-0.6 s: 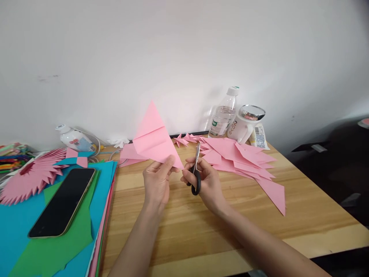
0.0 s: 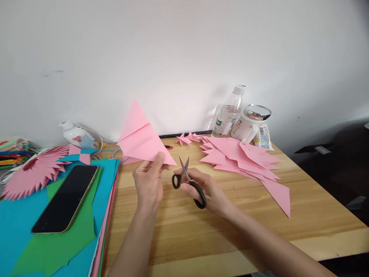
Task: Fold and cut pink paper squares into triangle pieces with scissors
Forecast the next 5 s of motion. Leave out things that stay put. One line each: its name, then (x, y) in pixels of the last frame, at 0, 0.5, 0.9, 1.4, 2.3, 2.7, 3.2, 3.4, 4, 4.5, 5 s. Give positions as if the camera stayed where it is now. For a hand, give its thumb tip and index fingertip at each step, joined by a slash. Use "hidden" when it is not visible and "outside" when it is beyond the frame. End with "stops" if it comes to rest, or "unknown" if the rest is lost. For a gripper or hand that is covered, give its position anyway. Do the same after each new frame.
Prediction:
black-handled scissors: (186, 180) (188, 187) (189, 187) (189, 187) (189, 186) stops
creased pink folded paper: (140, 138) (146, 144) (148, 141) (149, 141) (149, 141) (149, 142) (152, 145) (152, 145) (153, 144) (155, 143) (157, 145)
left hand: (169, 154)/(164, 155) (170, 155)/(167, 158) (173, 157)/(171, 160) (174, 158)/(173, 160) (173, 158)/(173, 161) (173, 158)/(173, 160) (173, 157)/(171, 159) (174, 157)/(171, 160) (178, 159)/(173, 158) stops
right hand: (181, 184)/(177, 177) (178, 197)/(177, 187) (179, 197)/(177, 188) (180, 199)/(177, 188) (179, 198)/(178, 188) (178, 197)/(179, 189) (179, 196)/(181, 191) stops

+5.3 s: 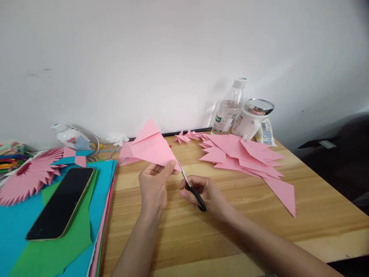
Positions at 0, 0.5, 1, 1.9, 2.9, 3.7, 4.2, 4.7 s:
black-handled scissors: (190, 186) (190, 185) (190, 186) (190, 186) (191, 185) (220, 160) (207, 167) (203, 172)
creased pink folded paper: (153, 145) (156, 147) (158, 149) (155, 147) (158, 145) (183, 153) (187, 187) (186, 192)
left hand: (177, 161)/(172, 160) (182, 163)/(174, 162) (182, 164)/(174, 163) (179, 161)/(171, 162) (183, 163)/(175, 163) (199, 179)/(197, 182) (175, 162)/(183, 163) (183, 165)/(182, 166)
right hand: (176, 197)/(182, 192) (177, 197)/(181, 190) (177, 195)/(183, 192) (176, 196)/(183, 193) (178, 194)/(188, 194) (209, 155)/(206, 151) (193, 173)/(197, 167) (189, 181)/(193, 170)

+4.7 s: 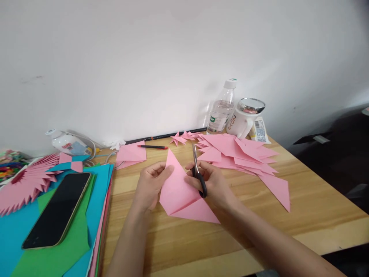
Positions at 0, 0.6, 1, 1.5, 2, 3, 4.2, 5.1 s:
black-handled scissors: (198, 172) (195, 175) (195, 174) (182, 172) (191, 189) (194, 194) (192, 192) (191, 190)
creased pink folded paper: (182, 193) (182, 197) (177, 199) (182, 207) (179, 207) (179, 207) (181, 210) (182, 217)
left hand: (178, 166)/(177, 167) (179, 171)/(174, 179) (175, 169)/(172, 178) (180, 169)/(175, 184) (183, 174)/(174, 189) (175, 163)/(168, 181) (178, 164)/(169, 183) (177, 168)/(167, 183)
right hand: (184, 182)/(188, 171) (182, 186)/(187, 175) (184, 178)/(184, 180) (177, 200)/(176, 191) (178, 200)/(180, 196) (179, 199)/(185, 199) stops

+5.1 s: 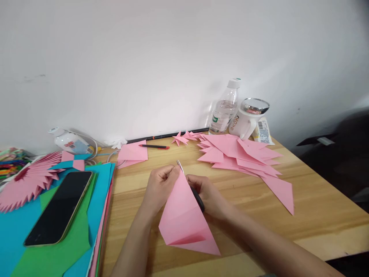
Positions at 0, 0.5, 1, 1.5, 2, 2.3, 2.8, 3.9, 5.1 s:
black-handled scissors: (193, 191) (193, 180) (199, 173) (204, 166) (192, 176) (190, 199) (168, 222) stops
creased pink folded paper: (184, 218) (183, 212) (179, 190) (184, 177) (144, 157) (127, 162) (170, 171) (189, 198) (149, 181)
pile of pink paper triangles: (240, 155) (240, 155) (240, 155) (240, 155) (240, 155) (240, 155) (235, 153) (211, 179) (170, 173)
single pink paper triangle: (283, 191) (283, 191) (283, 191) (283, 191) (283, 191) (283, 191) hidden (265, 209) (209, 190)
left hand: (179, 168)/(169, 183) (175, 164)/(165, 181) (180, 170)/(173, 174) (183, 171)/(177, 175) (137, 152)/(139, 160) (145, 157)/(145, 160) (169, 161)/(169, 171) (168, 185)/(169, 189) (134, 192)/(140, 196)
right hand: (181, 200)/(188, 197) (181, 185)/(189, 189) (184, 186)/(190, 174) (188, 172)/(194, 166) (194, 179)/(189, 171) (197, 200)/(190, 190) (223, 166)/(224, 152) (199, 198)/(198, 172) (197, 142)/(194, 143)

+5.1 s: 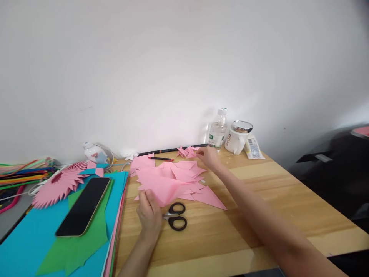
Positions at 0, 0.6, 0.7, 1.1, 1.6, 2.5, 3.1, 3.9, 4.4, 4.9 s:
black-handled scissors: (174, 216) (174, 216) (174, 216) (174, 216) (174, 216) (189, 217) (208, 168) (190, 188) stops
creased pink folded paper: (159, 183) (136, 178) (138, 178) (147, 177) (149, 178) (150, 161) (186, 159) (172, 153) (176, 156) (178, 158)
single pink paper triangle: (210, 198) (210, 198) (210, 198) (211, 189) (228, 191) (229, 176) stops
left hand: (148, 191)/(151, 196) (137, 184)/(131, 188) (140, 184)/(133, 187) (146, 184)/(140, 182) (148, 185)/(142, 187) (151, 174)/(145, 175) (189, 171)/(185, 175) (173, 162)/(172, 167) (178, 164)/(177, 170) (181, 166)/(181, 171)
right hand: (199, 154)/(196, 155) (178, 198)/(176, 178) (179, 196)/(176, 179) (212, 190)/(210, 175) (226, 187)/(224, 183) (196, 220)/(182, 211) (192, 170)/(198, 165) (182, 201)/(180, 192) (183, 200)/(181, 194) (183, 196)/(184, 190)

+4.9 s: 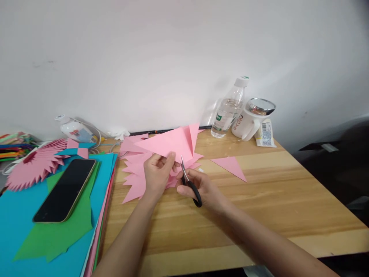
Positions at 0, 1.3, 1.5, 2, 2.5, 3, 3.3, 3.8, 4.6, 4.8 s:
black-handled scissors: (188, 182) (189, 181) (189, 181) (189, 180) (186, 180) (183, 185) (183, 186) stops
creased pink folded paper: (174, 144) (173, 142) (173, 143) (172, 143) (168, 146) (165, 148) stops
left hand: (176, 154)/(176, 160) (183, 159)/(177, 161) (184, 159)/(178, 161) (184, 159)/(179, 161) (181, 161)/(179, 169) (177, 165)/(176, 175) (177, 166)/(176, 176) (175, 164)/(173, 176) stops
right hand: (177, 194)/(178, 182) (175, 190)/(182, 184) (176, 191)/(182, 184) (176, 190)/(182, 182) (177, 195)/(179, 182) (173, 202)/(178, 188) (173, 202)/(177, 188) (167, 198)/(173, 186) stops

